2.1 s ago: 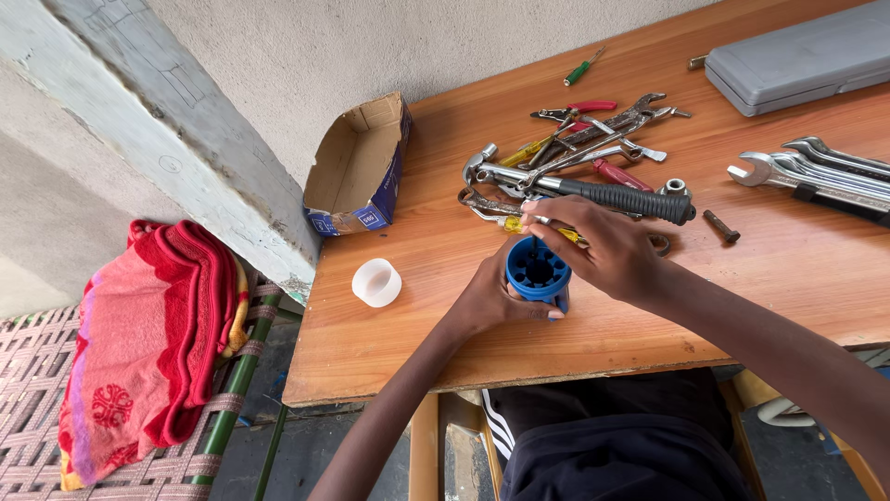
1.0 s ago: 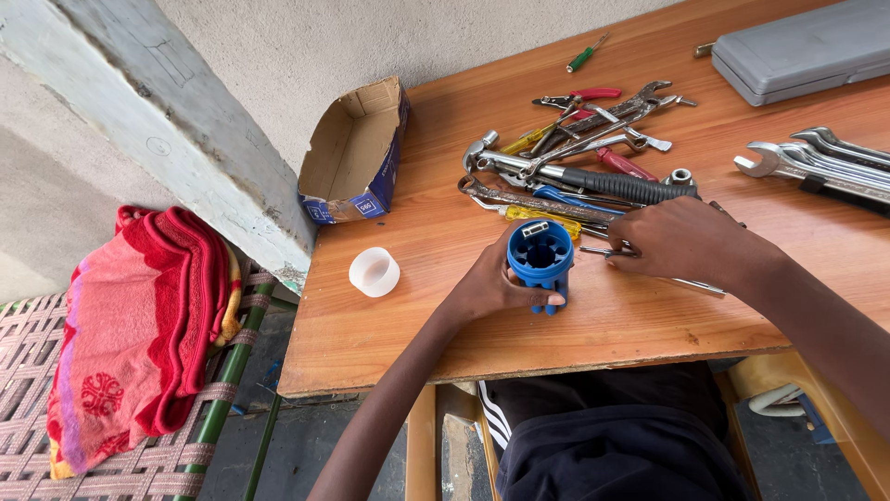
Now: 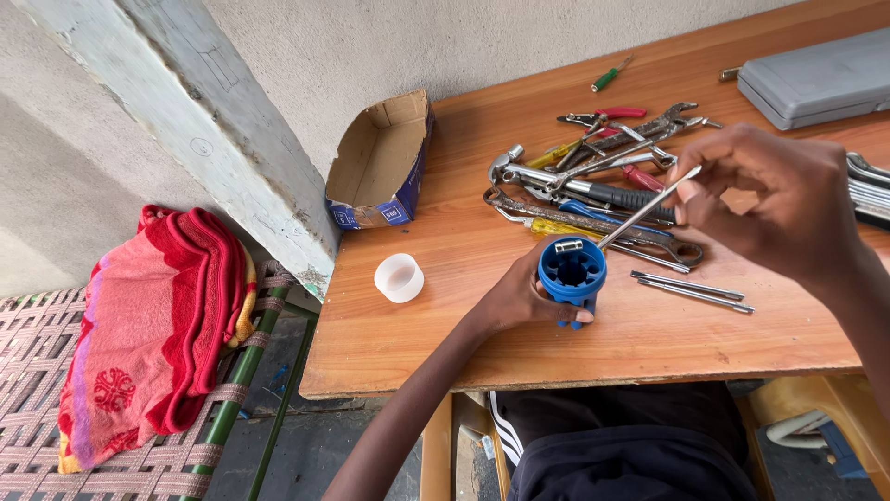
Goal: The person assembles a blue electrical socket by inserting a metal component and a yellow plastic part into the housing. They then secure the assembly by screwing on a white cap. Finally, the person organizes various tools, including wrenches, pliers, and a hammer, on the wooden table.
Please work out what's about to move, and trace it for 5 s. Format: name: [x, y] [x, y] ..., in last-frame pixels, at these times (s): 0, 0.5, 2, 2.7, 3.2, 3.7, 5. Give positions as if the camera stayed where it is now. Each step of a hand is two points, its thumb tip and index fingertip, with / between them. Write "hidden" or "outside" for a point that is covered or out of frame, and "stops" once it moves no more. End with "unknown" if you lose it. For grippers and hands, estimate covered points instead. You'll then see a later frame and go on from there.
blue cylindrical bit holder: [572, 277] [576, 282] [582, 291] [582, 290] [571, 278] [572, 267] [574, 274]
steel screwdriver bit: [649, 207] [597, 239] hidden hidden hidden hidden hidden
steel screwdriver bit: [687, 285] hidden [694, 254] [598, 276] hidden hidden hidden
steel screwdriver bit: [695, 295] [695, 295] [695, 295] [695, 295] [683, 278] [685, 342] [610, 249]
left hand: [585, 321]/[586, 252] [588, 330]/[589, 256] [605, 331]/[577, 252] [603, 332]/[575, 252] [595, 320]/[564, 239] [597, 297]/[564, 229] [584, 299]/[564, 235]
right hand: [690, 179]/[688, 169] [604, 248]/[602, 226] [694, 275]/[699, 248] [628, 292]/[637, 257] [714, 291]/[715, 275] [685, 329]/[674, 277] [625, 265]/[636, 236]

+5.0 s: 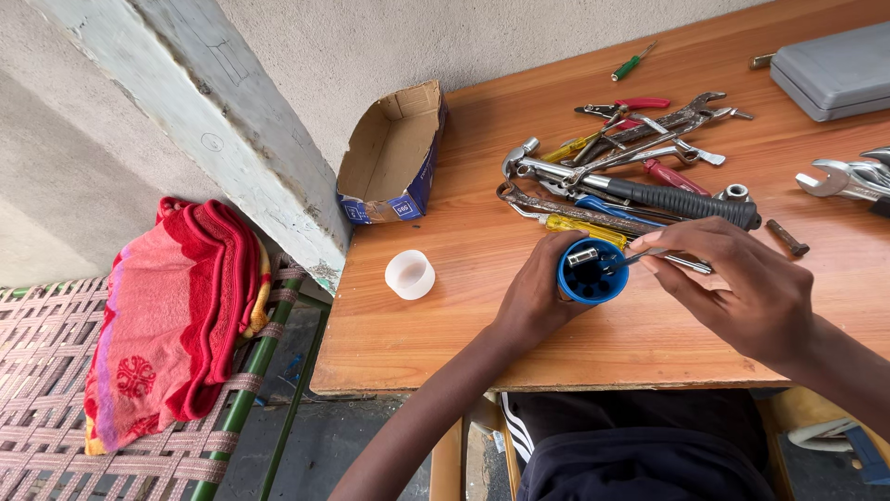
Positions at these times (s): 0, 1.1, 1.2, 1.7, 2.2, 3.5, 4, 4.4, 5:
steel screwdriver bit: [674, 260] [659, 259] [668, 265] [765, 261] [735, 314] [698, 281] [701, 271] [649, 304] [634, 287]
right hand: [650, 266]/[663, 236] [728, 276]/[713, 246] [743, 278]/[728, 251] [813, 253]/[813, 253] [793, 301]/[794, 286] [685, 297]/[678, 265] [750, 305]/[746, 284] [686, 322]/[676, 292] [672, 309]/[654, 273]

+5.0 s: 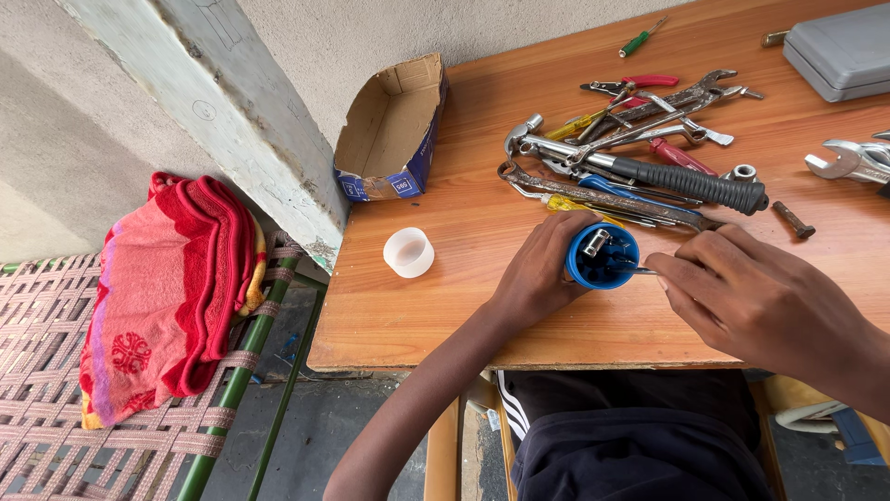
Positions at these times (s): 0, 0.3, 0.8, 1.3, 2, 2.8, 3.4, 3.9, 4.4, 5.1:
blue cylindrical bit holder: [602, 257] [603, 258] [597, 252] [595, 251] [596, 258] [603, 258] [605, 257] [605, 258] [590, 249] [591, 236]
steel screwdriver bit: [638, 270] [616, 273] [616, 273] [616, 273] hidden hidden hidden hidden hidden hidden
steel screwdriver bit: hidden hidden [638, 220] [650, 243] [731, 259] [712, 379] [679, 325] [649, 277] hidden hidden
left hand: [604, 284]/[598, 215] [604, 283]/[598, 215] [604, 279]/[593, 211] [605, 279]/[590, 212] [605, 284]/[593, 217] [606, 284]/[597, 217] [607, 284]/[599, 217] [611, 287]/[601, 217] [607, 277]/[591, 209] [599, 264]/[580, 199]
right hand: [676, 293]/[659, 255] [652, 296]/[643, 259] [674, 237]/[670, 218] [677, 263]/[680, 237] [787, 296]/[781, 280] [751, 329]/[726, 332] [706, 438]/[685, 425] [655, 285]/[673, 237] [612, 276]/[607, 222] [696, 242]/[674, 210]

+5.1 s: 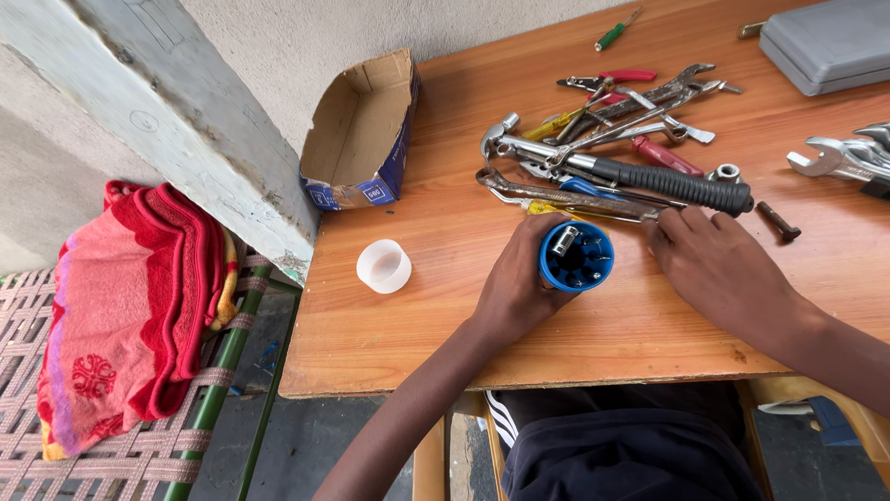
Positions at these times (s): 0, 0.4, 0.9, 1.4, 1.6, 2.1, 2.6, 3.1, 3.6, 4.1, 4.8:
blue cylindrical bit holder: [576, 257] [567, 253] [567, 255] [576, 257] [578, 257] [571, 253] [575, 264] [564, 253] [564, 245] [560, 247] [566, 255]
steel screwdriver bit: [619, 218] [629, 225] [662, 223] [653, 238] [655, 239] [633, 250] [607, 264] hidden hidden hidden hidden
long offset ring spanner: [590, 202] [595, 203] [610, 209] stops
claw hammer with black grip: [610, 171] [610, 171] [610, 171] [610, 171] [610, 171] [610, 171] [610, 171] [610, 171] [610, 171] [626, 171] [656, 181]
left hand: [585, 286]/[563, 218] [591, 281]/[555, 218] [592, 284]/[557, 216] [591, 287]/[567, 218] [592, 286]/[568, 217] [594, 280]/[564, 216] [592, 288]/[566, 219] [588, 278]/[554, 213] [592, 273]/[554, 208] [589, 276]/[547, 210] [592, 285]/[557, 217]
right hand: [685, 258]/[662, 223] [664, 254]/[666, 234] [701, 243]/[706, 220] [679, 219]/[678, 203] [658, 216]/[663, 197] [654, 237]/[655, 221] [629, 288]/[630, 261] [584, 234]/[575, 193] [628, 199]/[654, 198] [641, 200]/[647, 202] [656, 175]/[672, 166]

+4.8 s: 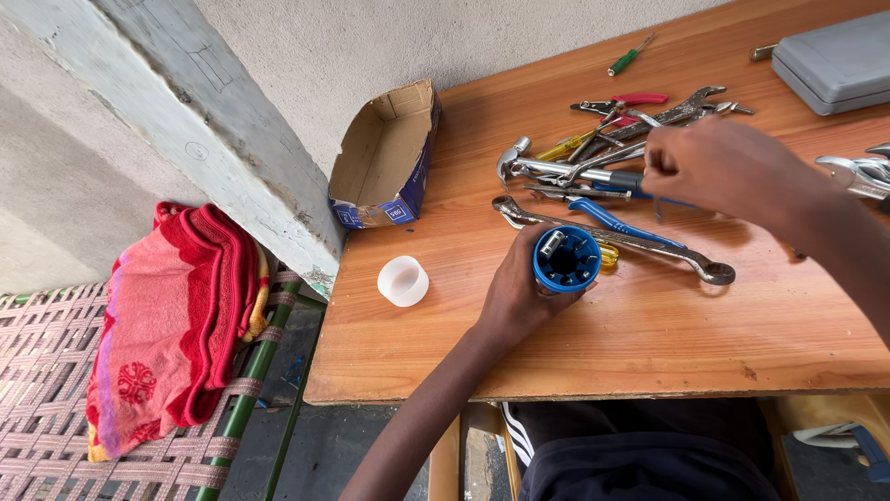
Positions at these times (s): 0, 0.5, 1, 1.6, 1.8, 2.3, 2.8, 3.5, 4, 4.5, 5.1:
blue cylindrical bit holder: [566, 260] [573, 271] [567, 269] [563, 262] [554, 252] [556, 257] [567, 258] [494, 299] [544, 284] [589, 285] [590, 290]
yellow screwdriver handle: [605, 253] [605, 253] [605, 253] [605, 253] [605, 253] [605, 253] [605, 253] [548, 242] [643, 164] [606, 218] [587, 268]
steel screwdriver bit: [658, 202] [586, 274] [571, 268] hidden hidden hidden hidden hidden hidden hidden hidden
left hand: [593, 289]/[556, 224] [590, 297]/[566, 233] [591, 294]/[563, 229] [593, 290]/[556, 224] [584, 281]/[542, 220] [581, 288]/[555, 232] [573, 291]/[557, 222] [487, 331]/[487, 264] [543, 317]/[535, 266] [589, 323]/[571, 260] [592, 328]/[574, 260]
right hand: [652, 184]/[669, 175] [620, 281]/[616, 266] [599, 281]/[591, 265] [598, 272]/[578, 238] [625, 217]/[618, 195] [640, 199]/[637, 181] [632, 218]/[623, 205] [567, 266]/[576, 235] [641, 172]/[620, 131] [605, 237]/[599, 187] [598, 247]/[587, 218]

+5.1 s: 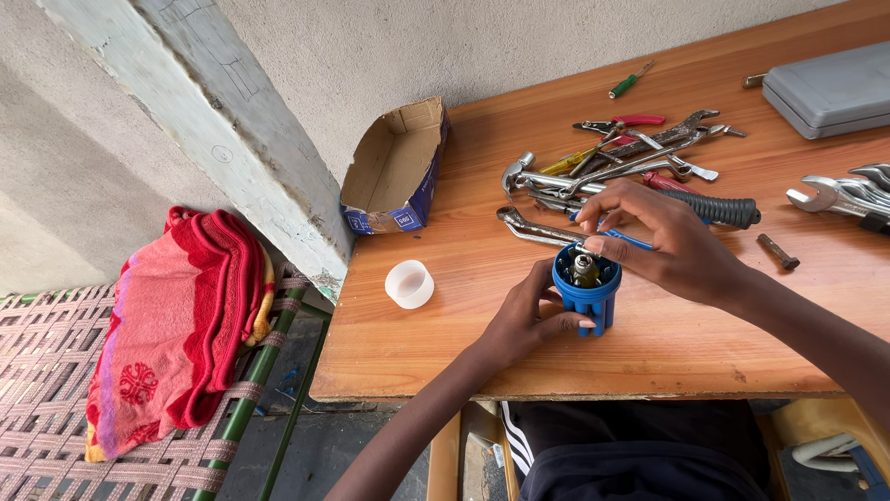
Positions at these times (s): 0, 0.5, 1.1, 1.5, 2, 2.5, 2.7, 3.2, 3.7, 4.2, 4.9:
translucent white cap: [409, 284] [409, 284] [409, 284] [409, 284] [409, 284] [409, 284] [409, 284] [405, 278] [460, 245] [546, 229] [617, 196]
left hand: [588, 323]/[572, 262] [587, 322]/[572, 262] [588, 322]/[571, 262] [588, 324]/[571, 264] [587, 325]/[570, 263] [588, 321]/[570, 257] [547, 290]/[522, 231] [418, 300]/[392, 275] [482, 263]/[450, 241] [561, 258]/[519, 160] [604, 141]/[595, 126]
right hand: [593, 246]/[584, 221] [594, 272]/[571, 256] [593, 272]/[567, 253] [597, 268]/[569, 258] [591, 273]/[583, 253] [599, 252]/[582, 222] [649, 173]/[673, 150] [749, 120]/[744, 122] [671, 152]/[673, 134] [625, 242]/[616, 200] [608, 237]/[615, 121]

